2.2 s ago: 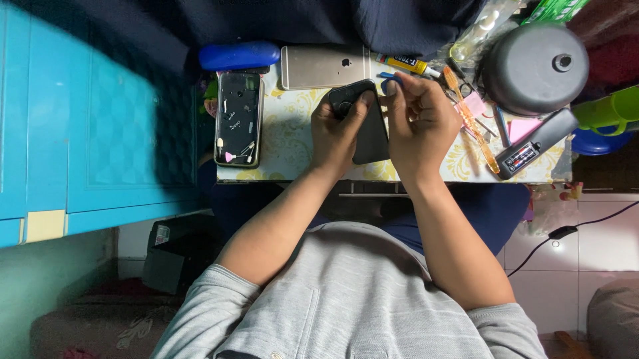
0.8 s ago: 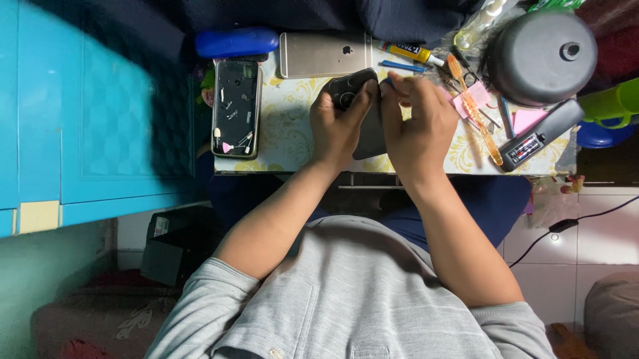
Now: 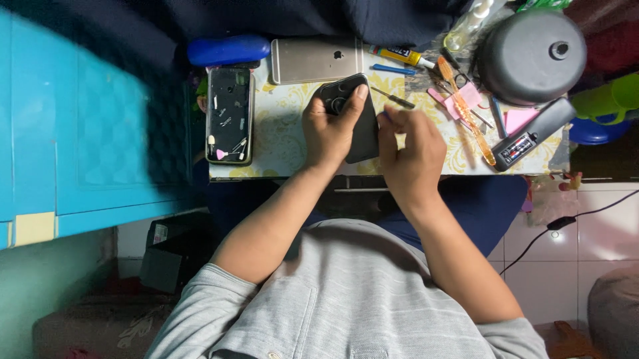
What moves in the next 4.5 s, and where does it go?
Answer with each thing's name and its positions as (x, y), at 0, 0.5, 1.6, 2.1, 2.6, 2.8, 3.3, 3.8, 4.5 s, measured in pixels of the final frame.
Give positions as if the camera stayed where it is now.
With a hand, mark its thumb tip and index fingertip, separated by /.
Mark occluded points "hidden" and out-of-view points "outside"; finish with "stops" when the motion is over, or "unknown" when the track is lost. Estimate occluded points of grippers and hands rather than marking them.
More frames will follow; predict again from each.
black smartphone with suction cup: (349, 119) (351, 120) (360, 121) (361, 124) (364, 124) (366, 124) (364, 125) (367, 129) (373, 133)
small blue pry pick: (383, 117) (381, 104) (394, 138) (397, 149) (395, 116) (398, 119) (398, 107) (397, 85) (393, 86)
left hand: (366, 90)/(354, 99) (363, 89)/(353, 98) (372, 91)/(361, 99) (377, 94)/(364, 102) (380, 96)/(365, 104) (382, 96)/(367, 104) (382, 98)/(369, 105) (381, 102)/(368, 105) (392, 111)/(378, 109)
right hand: (383, 115)/(390, 114) (383, 104)/(387, 101) (397, 138)/(401, 140) (398, 150)/(404, 151) (397, 114)/(401, 113) (399, 119)/(404, 117) (401, 107)/(404, 107) (403, 82)/(408, 72) (407, 82)/(388, 72)

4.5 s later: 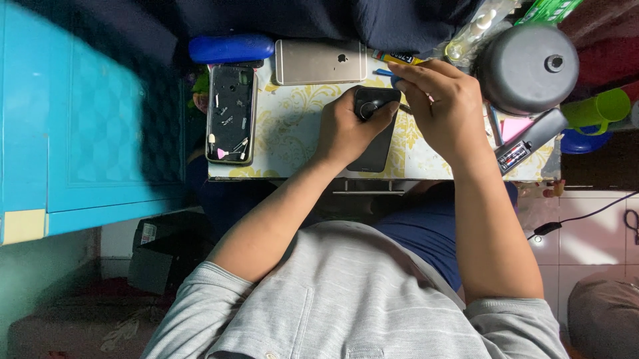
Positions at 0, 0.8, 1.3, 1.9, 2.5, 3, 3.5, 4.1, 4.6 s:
black smartphone with suction cup: (373, 129) (374, 134) (374, 137) (373, 140) (385, 138) (389, 130) (385, 117) (361, 96) (358, 97)
small blue pry pick: (396, 81) (386, 84) (378, 86) (379, 89) (423, 93) (434, 92) (439, 89) (416, 99) (413, 111)
left hand: (393, 106)/(378, 104) (397, 115)/(375, 116) (395, 120)/(375, 124) (394, 120)/(376, 123) (392, 151)/(409, 86) (397, 127)/(406, 102) (387, 128)/(376, 70) (379, 81)/(370, 70) (389, 89)/(366, 85)
right hand: (411, 78)/(392, 66) (393, 84)/(382, 73) (384, 86)/(374, 76) (379, 91)/(370, 72) (418, 99)/(425, 75) (426, 96)/(439, 75) (435, 91)/(447, 75) (411, 97)/(420, 90) (407, 111)/(418, 96)

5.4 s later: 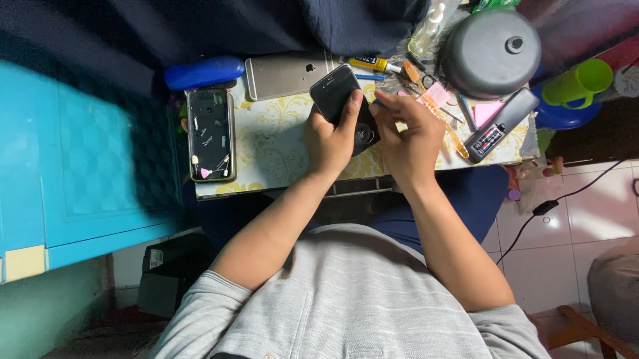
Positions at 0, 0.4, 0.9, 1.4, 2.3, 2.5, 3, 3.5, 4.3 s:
small blue pry pick: (375, 104) (380, 119) (375, 110) (372, 75) (379, 92) (377, 68) (372, 71) hidden hidden
left hand: (359, 95)/(344, 104) (356, 89)/(328, 87) (345, 89)/(323, 90) (361, 94)/(340, 98) (365, 95)/(344, 97) (367, 99)/(347, 100) (361, 98)/(344, 102) (324, 94)/(314, 90) (363, 119)/(351, 99)
right hand: (377, 105)/(378, 93) (379, 121)/(382, 110) (376, 112)/(378, 100) (365, 75)/(372, 63) (378, 91)/(387, 81) (373, 67)/(380, 55) (369, 70)/(377, 57) (396, 115)/(390, 126) (397, 92)/(388, 99)

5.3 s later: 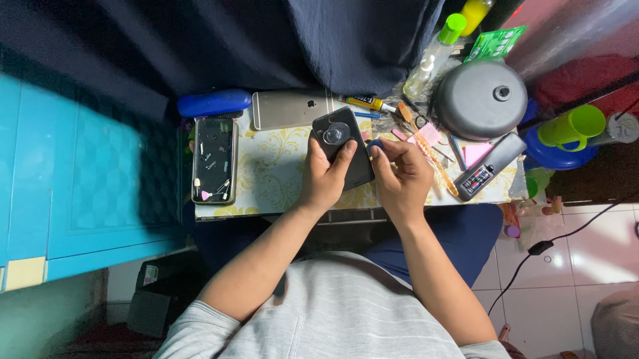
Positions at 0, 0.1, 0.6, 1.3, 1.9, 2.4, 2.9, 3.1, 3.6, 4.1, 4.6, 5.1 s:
black smartphone with suction cup: (344, 150) (344, 150) (346, 151) (344, 152) (338, 149) (340, 148) (345, 149) (346, 149) (347, 150) (344, 147) (332, 143) (329, 143)
small blue pry pick: (374, 146) (373, 146) (376, 148) (373, 146) (370, 153) (371, 155) (375, 154) (373, 155) (373, 153) (372, 149) (367, 153) (363, 152)
left hand: (354, 144)/(339, 133) (355, 144)/(340, 134) (359, 143)/(342, 133) (359, 143)/(342, 135) (348, 139)/(348, 116) (338, 137)/(320, 113) (358, 137)/(332, 127) (356, 138)/(334, 130) (335, 139)/(330, 124) (349, 138)/(347, 132) (345, 134)/(320, 148) (349, 134)/(316, 147)
right hand: (376, 148)/(381, 142) (376, 150)/(380, 143) (376, 154)/(384, 151) (373, 150)/(379, 146) (373, 157)/(375, 152) (368, 157)/(373, 153) (371, 155)/(370, 161) (371, 154)/(371, 158) (370, 154)/(368, 159) (368, 151)/(367, 154) (364, 153)/(370, 145) (366, 154)/(371, 148)

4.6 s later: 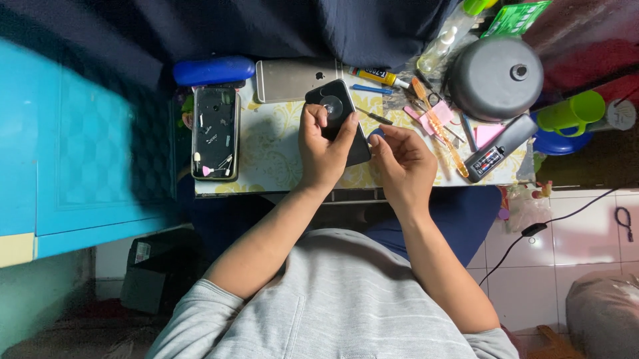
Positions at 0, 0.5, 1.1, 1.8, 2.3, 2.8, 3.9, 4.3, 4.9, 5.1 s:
small blue pry pick: (375, 136) (371, 134) (370, 133) (369, 133) (370, 130) (370, 131) (371, 129) (372, 123) (379, 121) (379, 122)
left hand: (353, 115)/(325, 128) (356, 115)/(321, 127) (353, 119)/(322, 127) (354, 121)/(324, 128) (353, 120)/(322, 128) (352, 120)/(322, 126) (357, 120)/(327, 129) (352, 121)/(329, 129) (377, 136)/(339, 130) (375, 139)/(340, 129)
right hand: (372, 136)/(379, 127) (374, 137)/(380, 131) (374, 136)/(379, 132) (371, 136)/(376, 139) (371, 130)/(375, 128) (369, 131)/(373, 129) (373, 129)/(377, 129) (372, 126)/(376, 125) (381, 122)/(386, 122) (381, 123)/(388, 124)

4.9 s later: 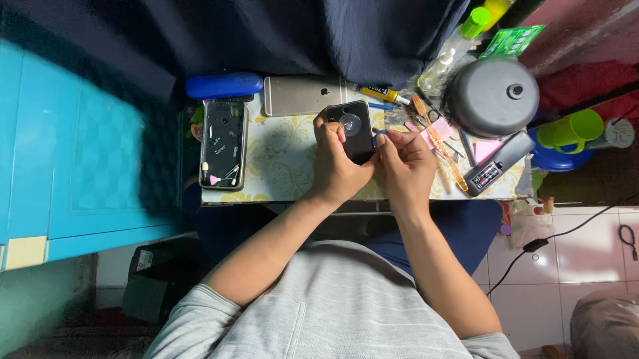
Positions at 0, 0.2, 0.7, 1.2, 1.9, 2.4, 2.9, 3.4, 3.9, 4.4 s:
black smartphone with suction cup: (350, 141) (351, 141) (352, 144) (354, 143) (350, 142) (355, 143) (357, 145) (360, 146) (357, 153) (355, 154)
small blue pry pick: (380, 135) (380, 136) (383, 138) (384, 134) (382, 128) (387, 117) (391, 115) (391, 110) (387, 122) (385, 124)
left hand: (378, 149)/(341, 142) (376, 152)/(342, 142) (377, 155)/(346, 141) (375, 156)/(345, 141) (380, 150)/(345, 132) (375, 151)/(348, 143) (378, 153)/(350, 142) (377, 155)/(354, 143) (361, 171)/(354, 146) (360, 174)/(350, 150)
right hand: (382, 136)/(387, 136) (382, 137)/(389, 138) (383, 140)/(391, 143) (384, 134)/(390, 138) (393, 125)/(396, 130) (388, 118)/(398, 121) (391, 115)/(394, 117) (392, 109)/(398, 108) (384, 122)/(388, 116) (386, 125)/(388, 121)

